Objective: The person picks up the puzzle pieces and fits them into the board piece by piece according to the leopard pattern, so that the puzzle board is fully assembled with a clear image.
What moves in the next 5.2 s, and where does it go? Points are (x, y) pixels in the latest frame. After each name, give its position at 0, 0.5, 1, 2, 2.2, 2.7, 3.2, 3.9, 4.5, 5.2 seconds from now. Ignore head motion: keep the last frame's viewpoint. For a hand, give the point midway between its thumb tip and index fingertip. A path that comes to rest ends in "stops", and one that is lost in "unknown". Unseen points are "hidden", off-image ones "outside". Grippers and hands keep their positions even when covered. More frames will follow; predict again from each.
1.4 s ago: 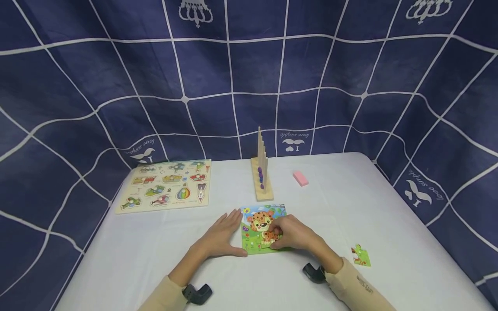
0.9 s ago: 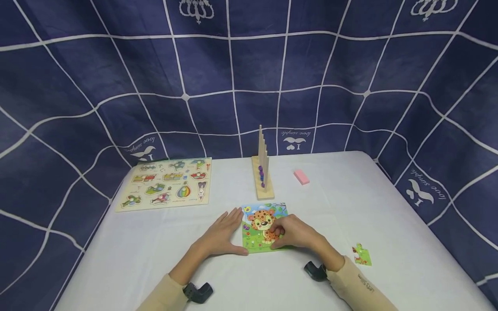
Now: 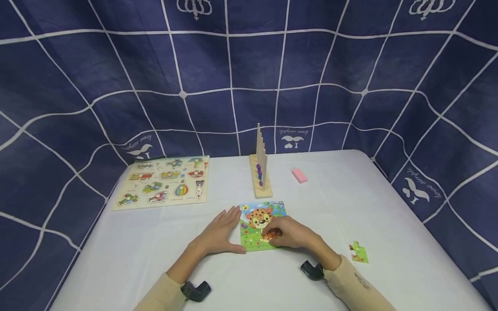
green corner jigsaw piece: (359, 252) (359, 252) (359, 252) (359, 252) (359, 252) (359, 252) (359, 252) (359, 253) (359, 254) (343, 246)
right hand: (264, 244) (266, 244) (267, 244) (283, 242) (295, 241) (329, 245) (347, 253) (361, 258) (362, 260) (344, 253)

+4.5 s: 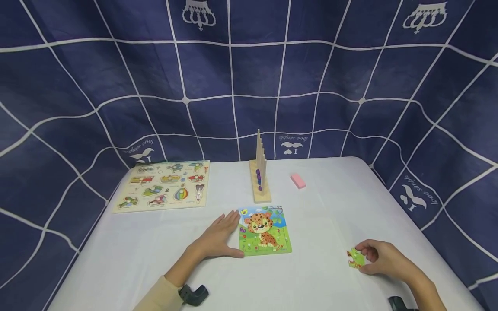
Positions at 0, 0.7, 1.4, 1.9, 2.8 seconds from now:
green corner jigsaw piece: (356, 258) (340, 250) (302, 240) (282, 239) (281, 241)
right hand: (359, 265) (342, 258) (303, 246) (283, 244) (278, 244)

